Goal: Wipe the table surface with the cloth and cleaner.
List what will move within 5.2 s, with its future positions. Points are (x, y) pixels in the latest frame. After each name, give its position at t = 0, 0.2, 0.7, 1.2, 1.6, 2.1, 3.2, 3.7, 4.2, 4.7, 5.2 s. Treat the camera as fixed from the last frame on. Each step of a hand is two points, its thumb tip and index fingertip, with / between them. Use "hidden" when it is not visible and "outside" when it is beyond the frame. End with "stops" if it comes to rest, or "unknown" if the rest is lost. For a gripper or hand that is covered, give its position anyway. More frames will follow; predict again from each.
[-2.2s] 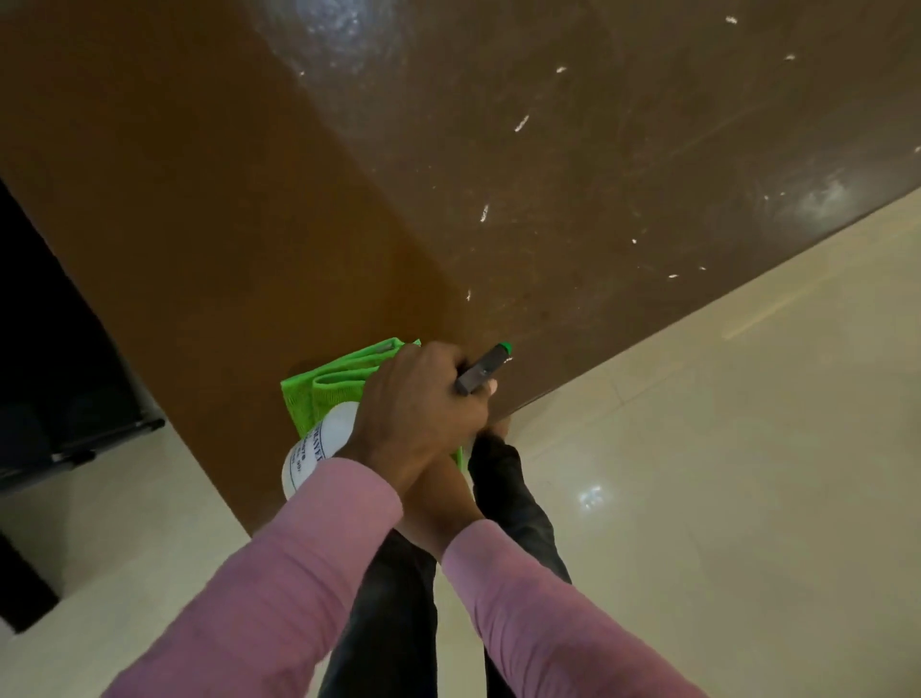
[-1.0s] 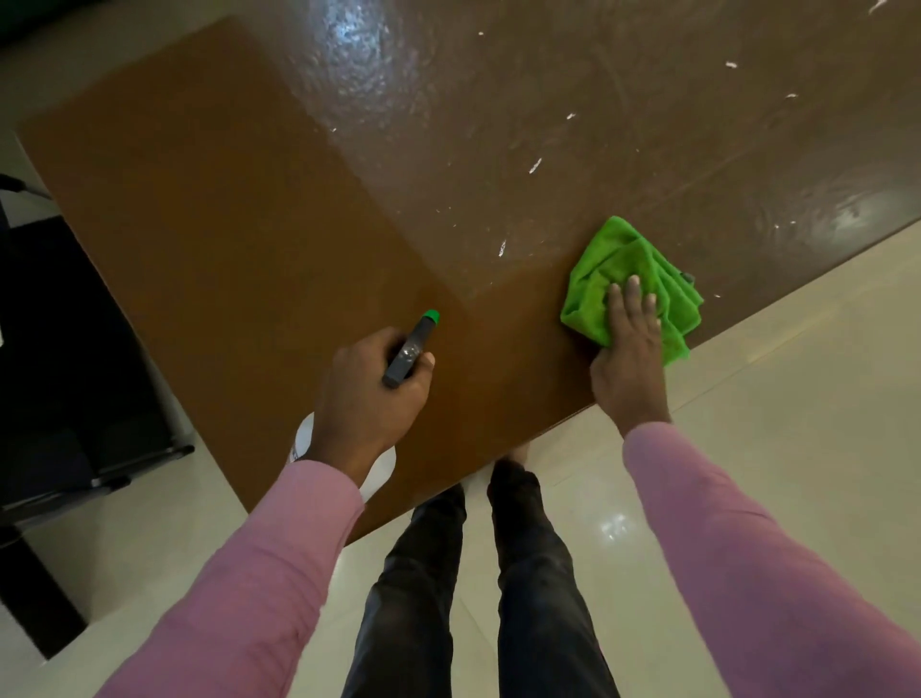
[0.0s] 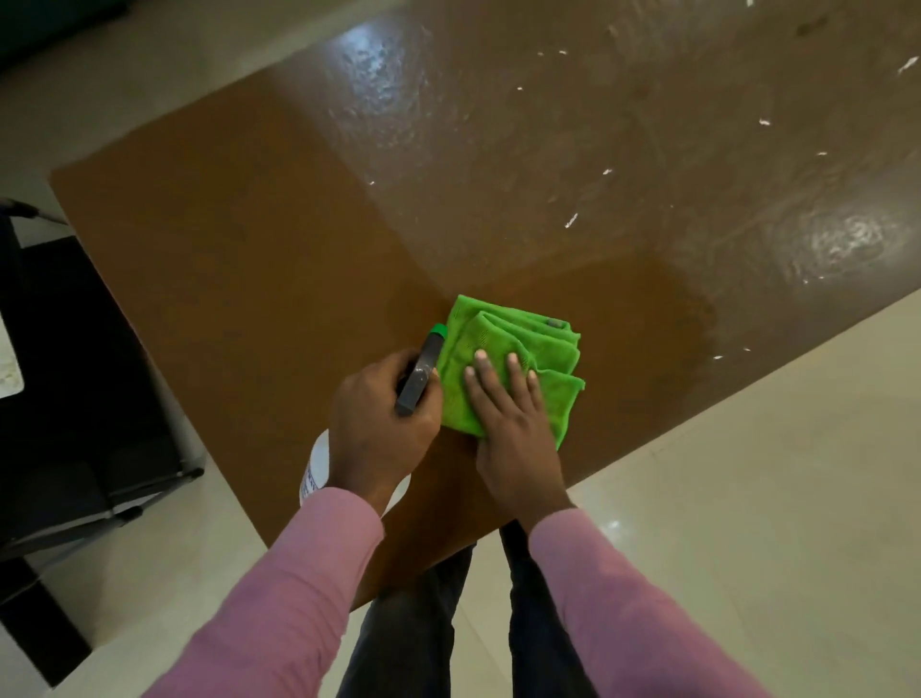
green microfiber cloth: (509, 363) (605, 286) (497, 322) (648, 203) (640, 203) (536, 210) (449, 226) (426, 103) (451, 18) outside (560, 186)
white spray bottle with dark head and green nozzle: (414, 387) (415, 385) (392, 352) (426, 288) (412, 278) (329, 275) (328, 156) (235, 211) (216, 216) (225, 225) (370, 225)
left hand: (435, 369)/(435, 387) (439, 366)/(436, 381) (409, 334)/(413, 358) (454, 273)/(445, 288) (454, 257)/(433, 275) (365, 251)/(359, 259) (350, 136)/(331, 169) (270, 183)/(267, 208) (253, 184)/(253, 202) (255, 188)/(260, 209) (395, 176)/(399, 187)
right hand: (487, 426)/(469, 363) (594, 351)/(592, 281) (483, 391)/(458, 326) (617, 269)/(629, 199) (611, 265)/(627, 195) (532, 283)/(517, 206) (441, 296)/(413, 220) (409, 174)/(390, 91) (422, 83)/(418, 8) (496, 41)/outside (580, 252)/(528, 197)

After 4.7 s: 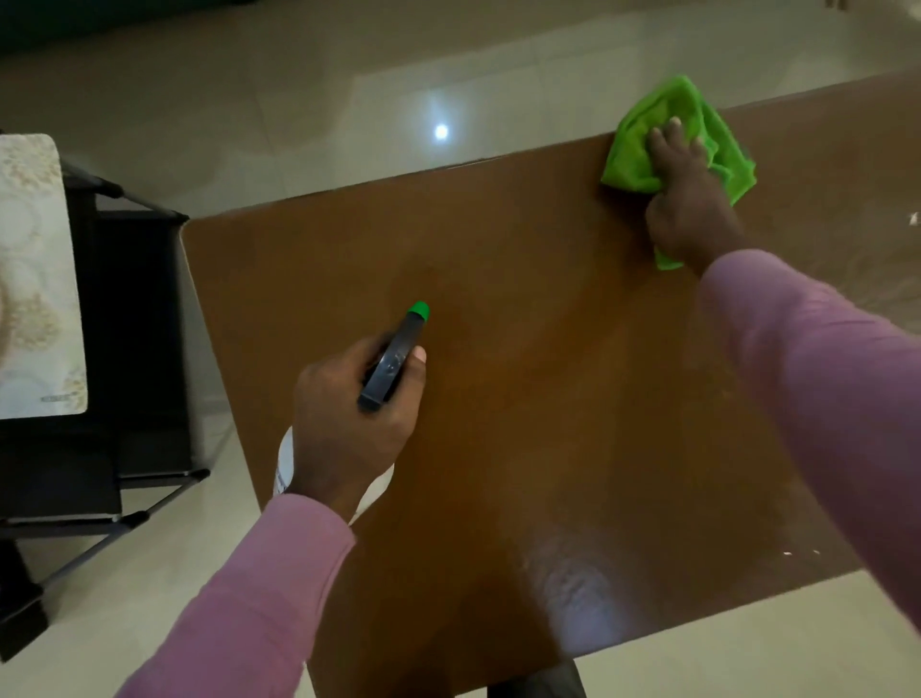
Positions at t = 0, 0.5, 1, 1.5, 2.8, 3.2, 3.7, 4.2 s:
green microfiber cloth: (679, 148) (684, 359) (709, 310) (732, 166) (751, 151) (798, 531) (785, 409) (750, 511)
white spray bottle with dark head and green nozzle: (383, 379) (530, 417) (629, 440) (686, 428) (634, 403) (640, 401) (662, 414) (845, 523)
left hand: (422, 347)/(420, 367) (571, 377)/(568, 385) (658, 406)/(659, 424) (712, 393)/(712, 409) (663, 371)/(654, 400) (677, 375)/(664, 385) (683, 420)/(690, 417) (877, 546)/(860, 533)
right hand: (662, 204)/(661, 133) (688, 430)/(647, 356) (716, 391)/(675, 319) (721, 227)/(695, 163) (743, 209)/(715, 146) (802, 595)/(767, 529) (769, 466)/(752, 396) (706, 588)/(695, 516)

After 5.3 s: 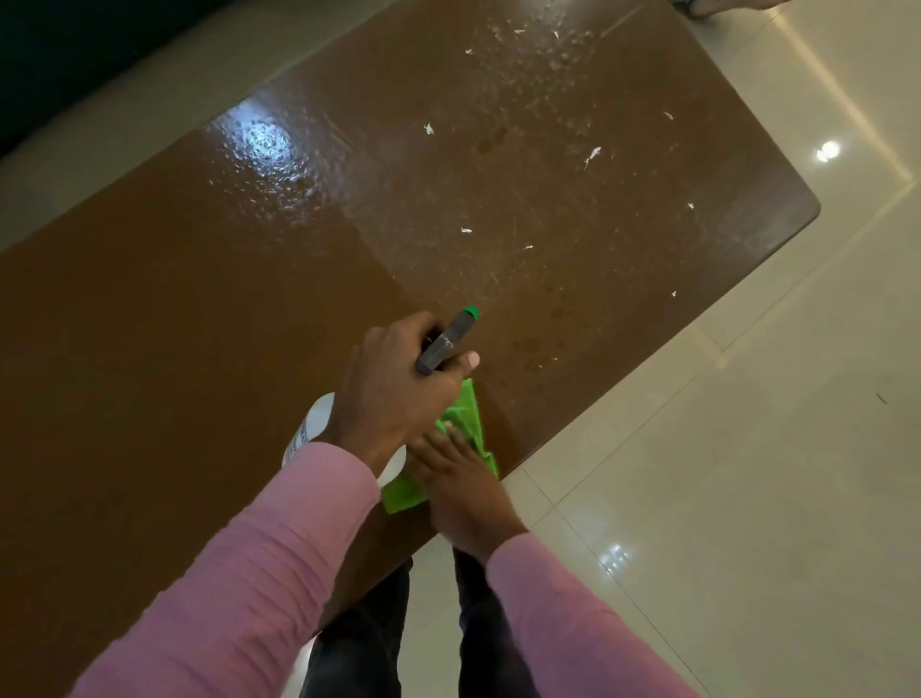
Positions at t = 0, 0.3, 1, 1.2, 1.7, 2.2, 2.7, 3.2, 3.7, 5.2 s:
green microfiber cloth: (449, 435) (632, 304) (643, 269) (521, 385) (630, 228) (529, 249) (387, 318) (493, 155) (492, 114) (449, 23)
white spray bottle with dark head and green nozzle: (436, 354) (374, 368) (427, 353) (438, 327) (367, 309) (325, 302) (277, 292) (268, 291) (241, 287) (220, 193)
left hand: (477, 351)/(449, 355) (413, 359)/(397, 363) (461, 344)/(450, 351) (469, 318)/(454, 340) (400, 290)/(393, 295) (345, 283)/(343, 292) (295, 268)/(299, 282) (289, 273)/(288, 283) (265, 267)/(267, 278) (237, 161)/(241, 176)
right hand: (439, 512)/(402, 457) (623, 360)/(623, 296) (624, 323)/(623, 260) (505, 459)/(489, 379) (614, 280)/(617, 220) (534, 313)/(511, 245) (373, 385)/(341, 314) (469, 213)/(478, 156) (492, 171)/(489, 109) (444, 79)/(445, 29)

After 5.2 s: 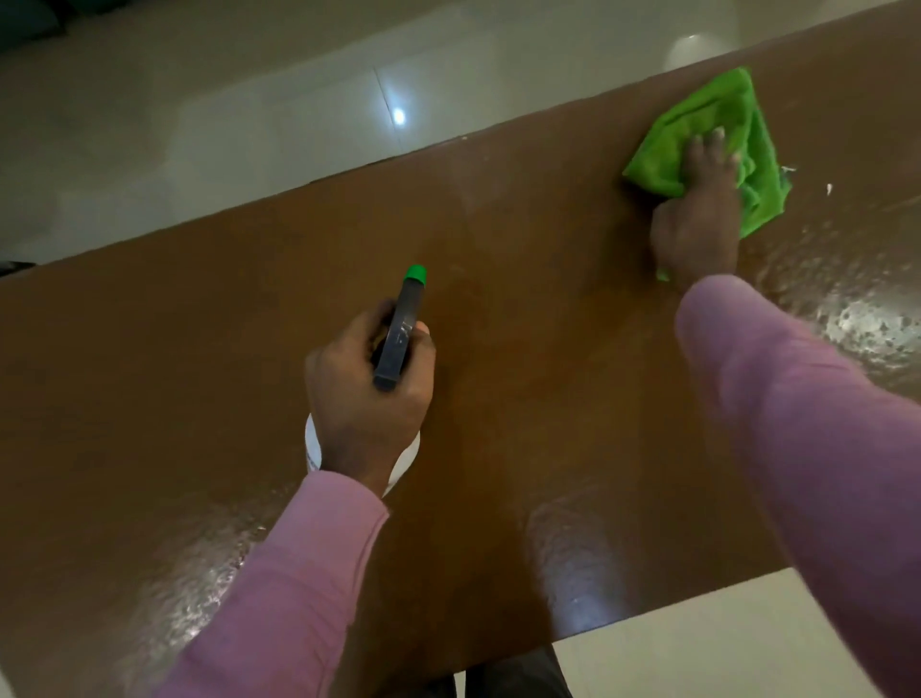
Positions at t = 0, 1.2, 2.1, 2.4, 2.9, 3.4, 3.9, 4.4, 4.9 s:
green microfiber cloth: (711, 151) (710, 365) (782, 483) (765, 122) (806, 470) (792, 200) (817, 367) (816, 502) (820, 498)
white spray bottle with dark head and green nozzle: (393, 354) (516, 375) (688, 354) (721, 370) (704, 361) (721, 369) (693, 360) (867, 419) outside
left hand: (424, 318)/(422, 336) (546, 338)/(546, 346) (718, 322)/(715, 332) (751, 338)/(747, 340) (740, 335)/(730, 338) (752, 341)/(748, 342) (724, 327)/(723, 333) (892, 409)/(884, 409) outside
right hand: (672, 216)/(697, 145) (718, 442)/(673, 366) (793, 544)/(742, 480) (762, 175)/(737, 104) (817, 542)/(779, 474) (793, 266)/(762, 194) (831, 442)/(783, 377) (818, 562)/(789, 503) (796, 570)/(786, 505)

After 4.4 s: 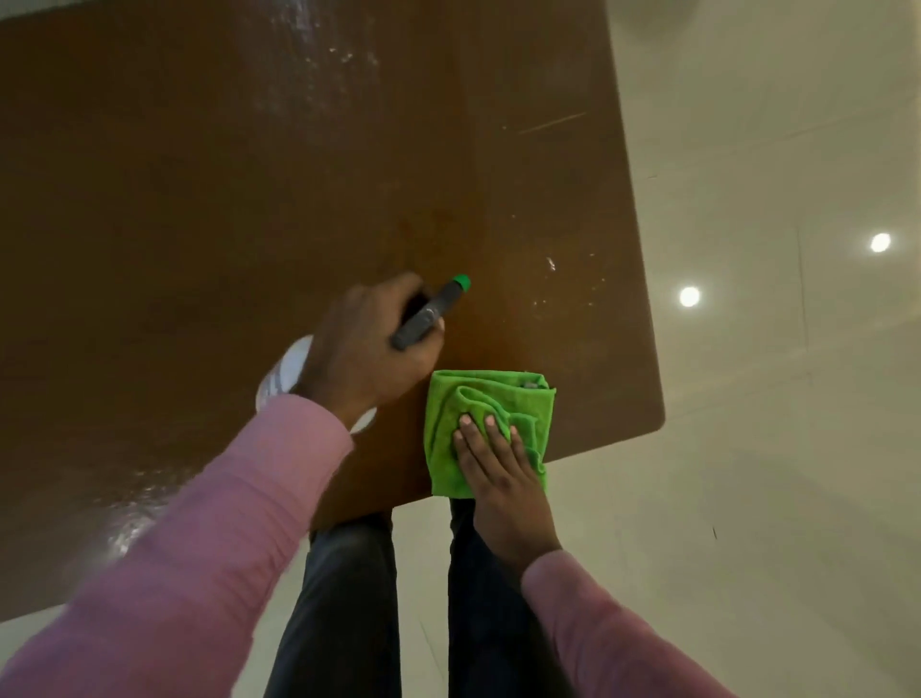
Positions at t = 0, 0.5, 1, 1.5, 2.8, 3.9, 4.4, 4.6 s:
green microfiber cloth: (488, 429) (502, 427) (487, 428) (604, 395) (592, 395) outside outside (517, 134)
white spray bottle with dark head and green nozzle: (417, 327) (527, 362) (481, 231) (396, 250) (348, 269) (349, 277) (364, 278) (356, 277)
left hand: (445, 318)/(433, 317) (546, 357)/(526, 352) (510, 223)/(473, 231) (438, 232)/(413, 219) (372, 239)/(376, 246) (372, 239)/(367, 234) (381, 240)/(380, 244) (376, 244)/(376, 242)
right hand: (480, 484)/(459, 428) (471, 494)/(459, 431) (475, 499)/(457, 429) (601, 453)/(590, 386) (603, 451)/(561, 399) outside (533, 8)/outside (538, 225)/(490, 155)

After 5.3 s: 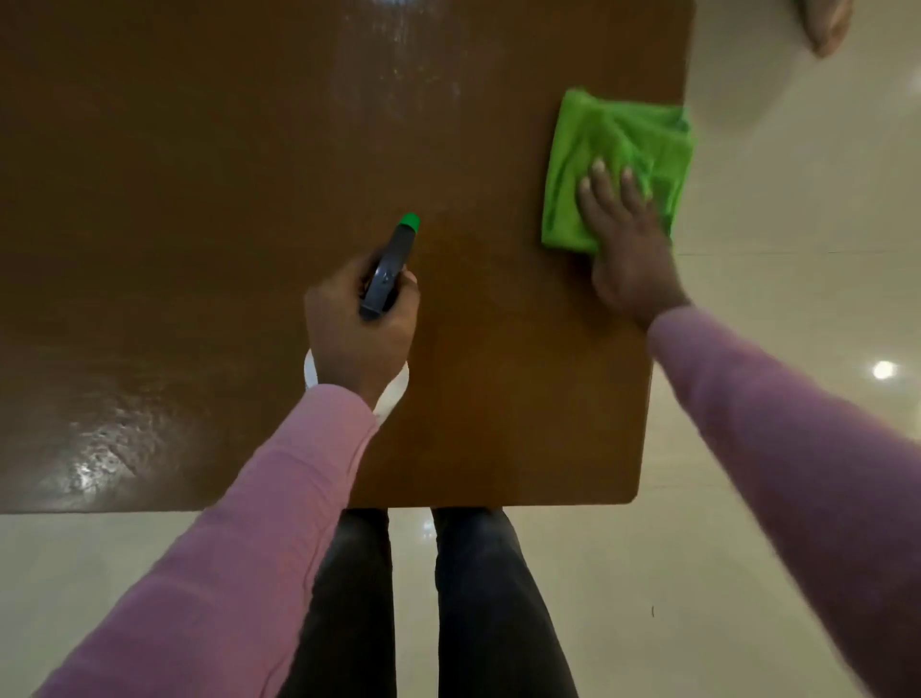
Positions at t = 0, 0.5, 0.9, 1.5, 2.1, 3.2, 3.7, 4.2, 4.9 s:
green microfiber cloth: (616, 170) (606, 238) (554, 332) (504, 57) (415, 204) (300, 58) (293, 419) (173, 222) outside
white spray bottle with dark head and green nozzle: (381, 286) (399, 308) (390, 328) (370, 343) (190, 331) (116, 414) (23, 396) outside outside
left hand: (409, 267)/(408, 275) (431, 290)/(426, 291) (414, 302)/(418, 304) (388, 311)/(384, 288) (214, 285)/(212, 274) (126, 384)/(146, 374) (47, 359)/(57, 357) outside outside
right hand: (602, 262)/(586, 186) (598, 312)/(580, 240) (555, 406)/(527, 340) (487, 120)/(475, 46) (419, 281)/(389, 205) (302, 123)/(275, 49) (302, 489)/(254, 427) (195, 316)/(158, 247) (48, 79)/outside

